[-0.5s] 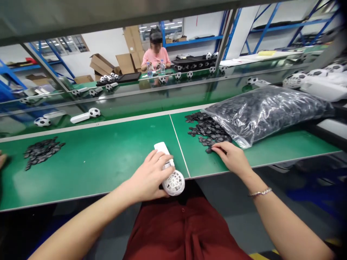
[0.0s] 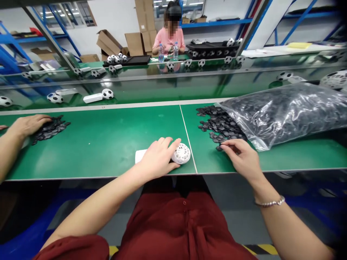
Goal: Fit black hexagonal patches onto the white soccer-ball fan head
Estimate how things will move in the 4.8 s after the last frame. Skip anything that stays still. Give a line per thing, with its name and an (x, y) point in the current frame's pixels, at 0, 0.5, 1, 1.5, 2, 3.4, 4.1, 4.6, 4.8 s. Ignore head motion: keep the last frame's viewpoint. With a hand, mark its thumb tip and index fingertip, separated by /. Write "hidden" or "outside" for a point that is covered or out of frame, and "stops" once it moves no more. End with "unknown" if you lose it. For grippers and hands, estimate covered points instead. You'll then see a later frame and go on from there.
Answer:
white soccer-ball handheld fan: (164, 155) (166, 152) (168, 151) (167, 150) (169, 151) (166, 144) stops
black hexagonal patch: (220, 148) (185, 155) (184, 157) (182, 156) (183, 156) (173, 160) stops
black hexagonal patch: hidden hidden hidden hidden hidden (199, 155) (184, 164) stops
left hand: (180, 163)/(178, 140) (183, 160)/(179, 137) (183, 159)/(179, 138) (182, 158)/(179, 138) (178, 156)/(180, 138) (164, 156)/(176, 144) (184, 169)/(179, 144) (184, 167)/(179, 144) (183, 166)/(179, 145)
right hand: (221, 146)/(221, 146) (188, 155)/(186, 155) (186, 156)/(189, 156) (184, 155)/(185, 139) (187, 155)/(187, 140) (200, 156)/(197, 149) (186, 165)/(188, 164) (185, 163)/(188, 164) (184, 162)/(190, 161)

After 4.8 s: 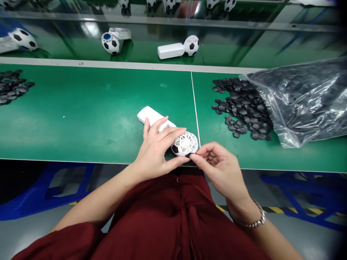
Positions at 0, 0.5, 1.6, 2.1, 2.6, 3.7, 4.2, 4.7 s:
white soccer-ball handheld fan: (169, 131) (169, 130) (177, 131) (180, 132) (180, 132) (179, 124) (180, 132) (180, 132)
black hexagonal patch: (189, 155) (187, 153) (172, 158) (168, 154) (169, 155) (168, 149) (167, 154) (167, 154)
black hexagonal patch: hidden hidden (234, 133) (202, 152) (187, 162) (182, 150) (181, 158) (181, 158)
left hand: (188, 160)/(185, 131) (186, 156)/(187, 131) (185, 163)/(187, 138) (176, 161)/(188, 137) (183, 165)/(190, 137) (181, 152)/(188, 133) (185, 160)/(189, 138) (185, 160)/(188, 137)
right hand: (191, 155)/(197, 154) (189, 152)/(191, 133) (236, 133)/(239, 133) (205, 152)/(202, 151) (195, 161)/(186, 164) (182, 151)/(188, 133) (232, 127)/(233, 126) (230, 129)/(233, 129)

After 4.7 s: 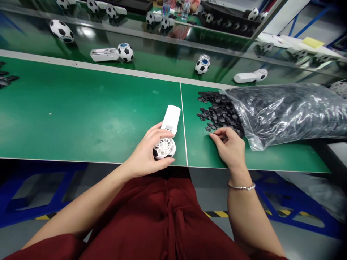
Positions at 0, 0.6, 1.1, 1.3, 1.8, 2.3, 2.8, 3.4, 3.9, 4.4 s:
white soccer-ball handheld fan: (168, 134) (169, 135) (176, 140) (177, 141) (178, 143) (178, 143) (178, 142) (174, 145) (176, 147) (177, 147)
black hexagonal patch: (168, 157) (163, 158) (159, 159) (156, 158) stops
black hexagonal patch: (213, 132) (181, 151) (180, 151) (177, 152) (173, 157) (170, 157) (171, 156) hidden hidden hidden
left hand: (171, 159)/(175, 138) (165, 159)/(173, 138) (172, 166)/(174, 139) (168, 162)/(174, 139) (165, 161)/(174, 140) (166, 161)/(175, 139) (167, 161)/(174, 139) (167, 161)/(174, 143) stops
right hand: (211, 134)/(214, 134) (182, 151)/(181, 147) (182, 153)/(180, 151) (181, 154)/(177, 151) (176, 158)/(174, 158) (174, 157)/(172, 157) (172, 155)/(175, 156) (169, 157)/(172, 137) stops

